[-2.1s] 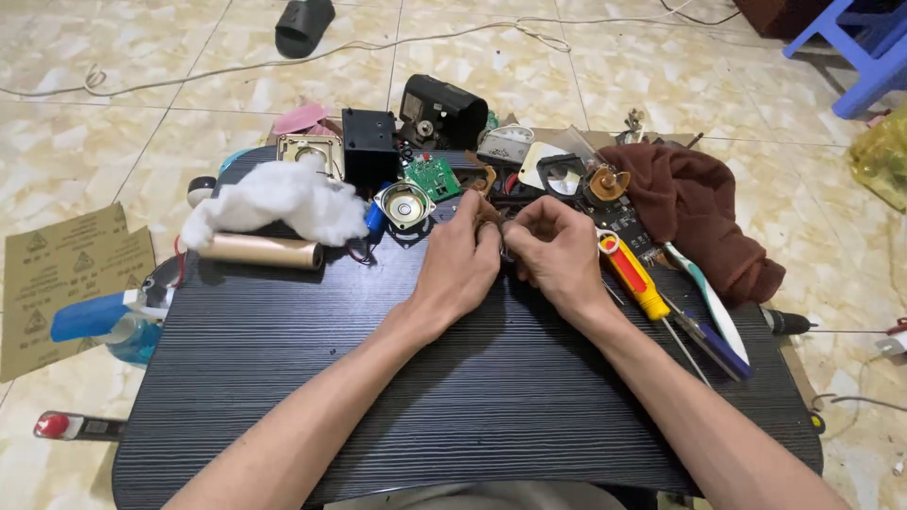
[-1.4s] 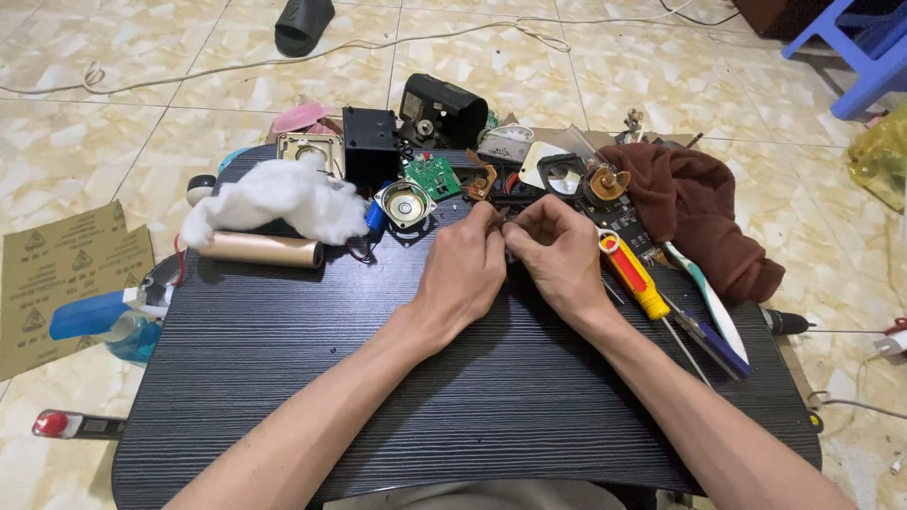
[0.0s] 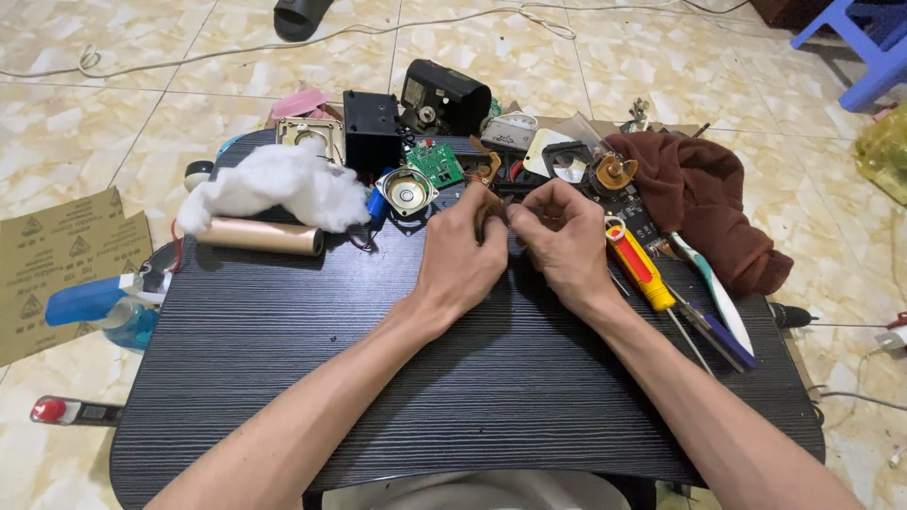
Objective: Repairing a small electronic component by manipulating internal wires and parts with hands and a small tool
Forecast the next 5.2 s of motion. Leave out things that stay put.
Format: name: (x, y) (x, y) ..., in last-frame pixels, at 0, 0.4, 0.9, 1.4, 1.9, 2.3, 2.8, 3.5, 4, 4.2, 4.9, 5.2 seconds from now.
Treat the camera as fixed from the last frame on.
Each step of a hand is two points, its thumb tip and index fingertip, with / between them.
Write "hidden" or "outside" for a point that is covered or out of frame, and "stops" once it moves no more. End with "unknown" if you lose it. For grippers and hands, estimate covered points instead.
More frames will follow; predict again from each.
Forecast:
small round metal speaker driver: (492, 215) (488, 214) (489, 216) (494, 229) (489, 222) (488, 216) (489, 211) (482, 211) (476, 207) (469, 203) (472, 202) (465, 215)
small dark scrap of sandpaper: hidden hidden hidden hidden hidden hidden hidden (501, 214) (498, 218) (518, 200) hidden hidden
left hand: (493, 223)/(507, 214) (489, 223)/(500, 212) (493, 220)/(505, 219) (475, 185)/(493, 242) (461, 180)/(483, 189) (462, 174)/(481, 182) (466, 183)/(489, 194) (466, 189)/(484, 185) (454, 195)/(472, 183) (446, 189)/(469, 169) (459, 182)/(490, 167) (452, 176)/(478, 176)
right hand: (513, 210)/(519, 209) (506, 219)/(513, 216) (505, 222)/(514, 219) (507, 221)/(513, 220) (502, 222)/(507, 227) (502, 231)/(502, 236) (503, 220)/(505, 228) (502, 214)/(507, 223) (497, 220)/(503, 225) (518, 200)/(520, 207) (483, 231)/(485, 212) (483, 227)/(473, 215)

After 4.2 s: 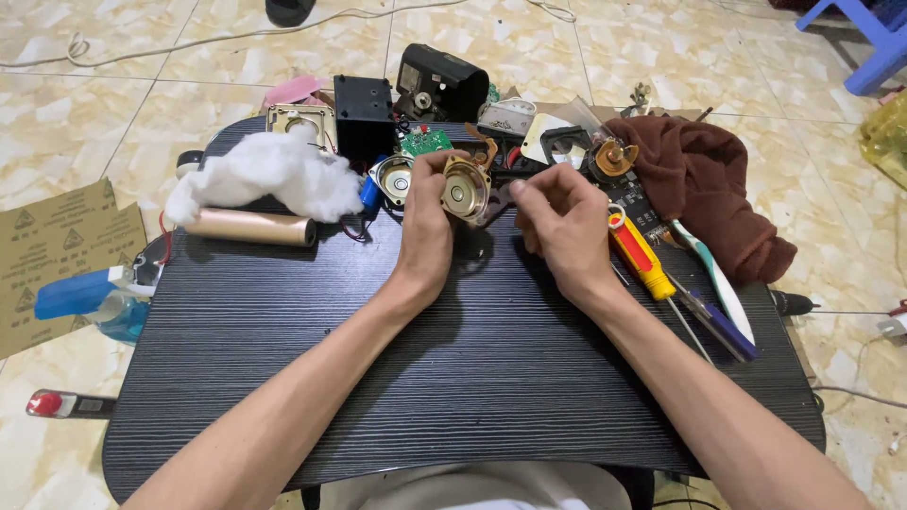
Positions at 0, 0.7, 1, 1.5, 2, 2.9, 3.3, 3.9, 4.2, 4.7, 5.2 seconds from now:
small round metal speaker driver: (463, 190) (467, 189) (459, 203) (456, 205) (440, 198) stops
left hand: (439, 176)/(464, 155) (453, 168)/(485, 153) (446, 162)/(472, 162) (451, 158)/(482, 169) (424, 159)/(454, 157) (422, 161)/(452, 162) (421, 159)/(455, 162) (417, 158)/(454, 160) (417, 156)/(452, 159) (432, 159)/(464, 154) (435, 152)/(458, 168)
right hand: (514, 186)/(516, 194) (478, 219)/(480, 199) (478, 215)/(467, 203) (473, 218)/(464, 201) (460, 227)/(454, 214) (462, 231)/(457, 219) (454, 239)/(447, 226) (452, 242)/(444, 228) (453, 244)/(446, 235) (457, 229)/(453, 216) (455, 239)/(452, 231)

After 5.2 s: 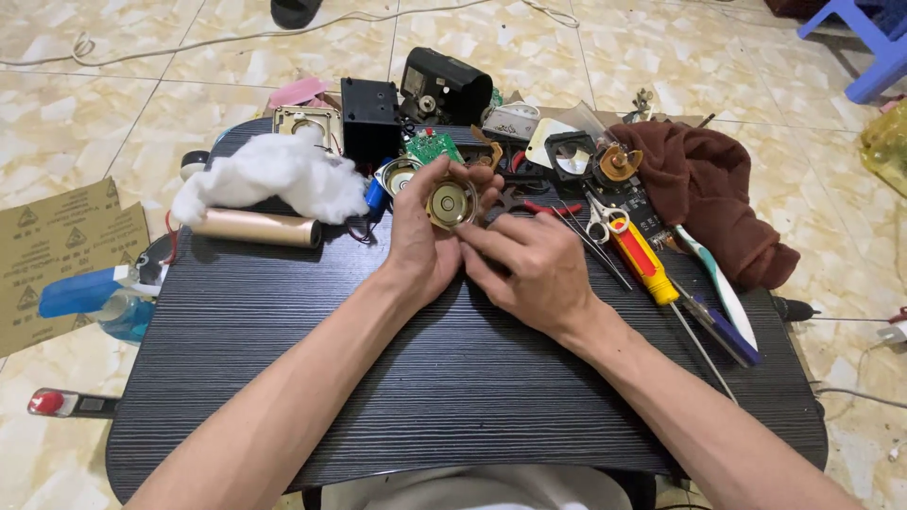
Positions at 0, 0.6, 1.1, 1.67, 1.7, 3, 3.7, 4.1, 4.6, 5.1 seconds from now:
right hand: (462, 243)/(459, 234) (470, 230)/(469, 221) (470, 237)/(468, 226) (496, 214)/(475, 213) (498, 212)/(475, 212) (489, 227)/(475, 236) (478, 237)/(464, 233) (474, 240)/(462, 236) (477, 237)/(465, 236) (481, 225)/(471, 220)

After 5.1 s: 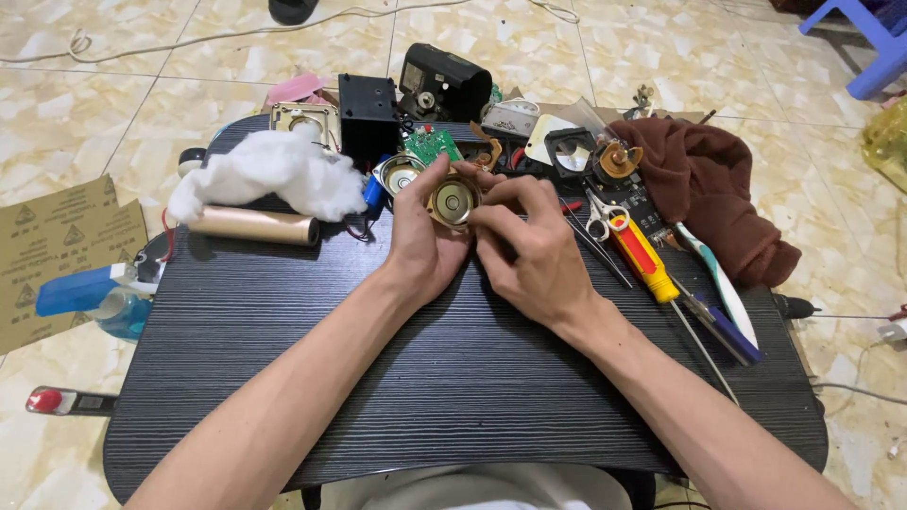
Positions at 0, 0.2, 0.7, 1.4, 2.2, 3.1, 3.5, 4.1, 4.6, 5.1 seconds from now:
small round metal speaker driver: (452, 201) (452, 202) (452, 202) (453, 202) (453, 202) (470, 202) (483, 208) (493, 212) (494, 209) (455, 200)
small dark scrap of sandpaper: hidden hidden hidden hidden hidden (498, 198) (502, 198) (514, 193) (535, 182) hidden
left hand: (441, 155)/(468, 166) (442, 159)/(468, 169) (441, 157)/(468, 167) (439, 157)/(467, 169) (439, 155)/(466, 167) (454, 158)/(468, 163) (471, 167)/(487, 170) (478, 167)/(496, 180) (466, 168)/(496, 188) (436, 157)/(462, 170)
right hand: (480, 223)/(470, 218) (480, 228)/(465, 227) (480, 227)/(468, 223) (475, 234)/(463, 234) (478, 223)/(469, 218) (498, 212)/(503, 182) (497, 208)/(505, 179) (508, 203)/(524, 176) (528, 193)/(543, 170) (537, 203)/(539, 180)

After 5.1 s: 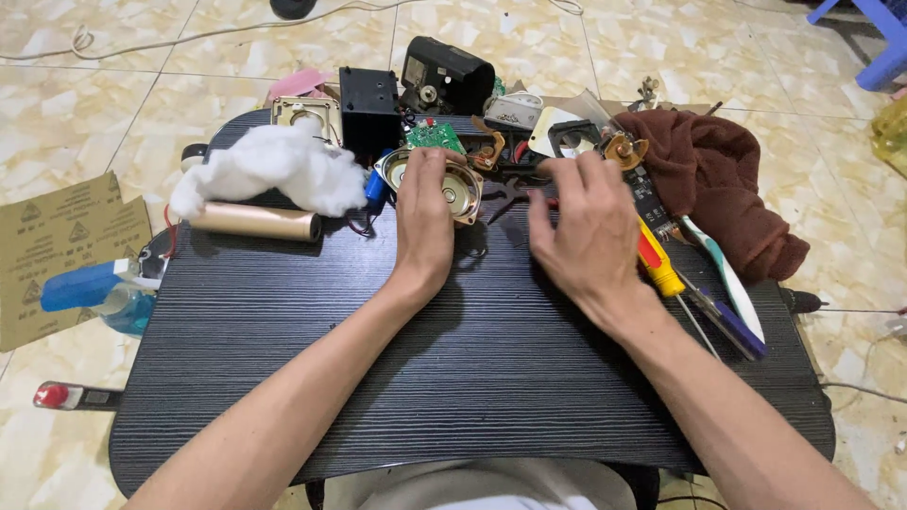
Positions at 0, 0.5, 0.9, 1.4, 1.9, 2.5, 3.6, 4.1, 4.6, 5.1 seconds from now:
left hand: (437, 149)/(463, 163) (458, 175)/(476, 158) (465, 179)/(488, 165) (468, 181)/(475, 166) (465, 180)/(472, 172) (461, 185)/(467, 174) stops
right hand: (540, 195)/(541, 172) (557, 197)/(567, 194) (497, 207)/(499, 199) (506, 203)/(491, 186) (508, 201)/(492, 195) (504, 198)/(490, 201) (502, 209)/(484, 206) (505, 202)/(489, 202) stops

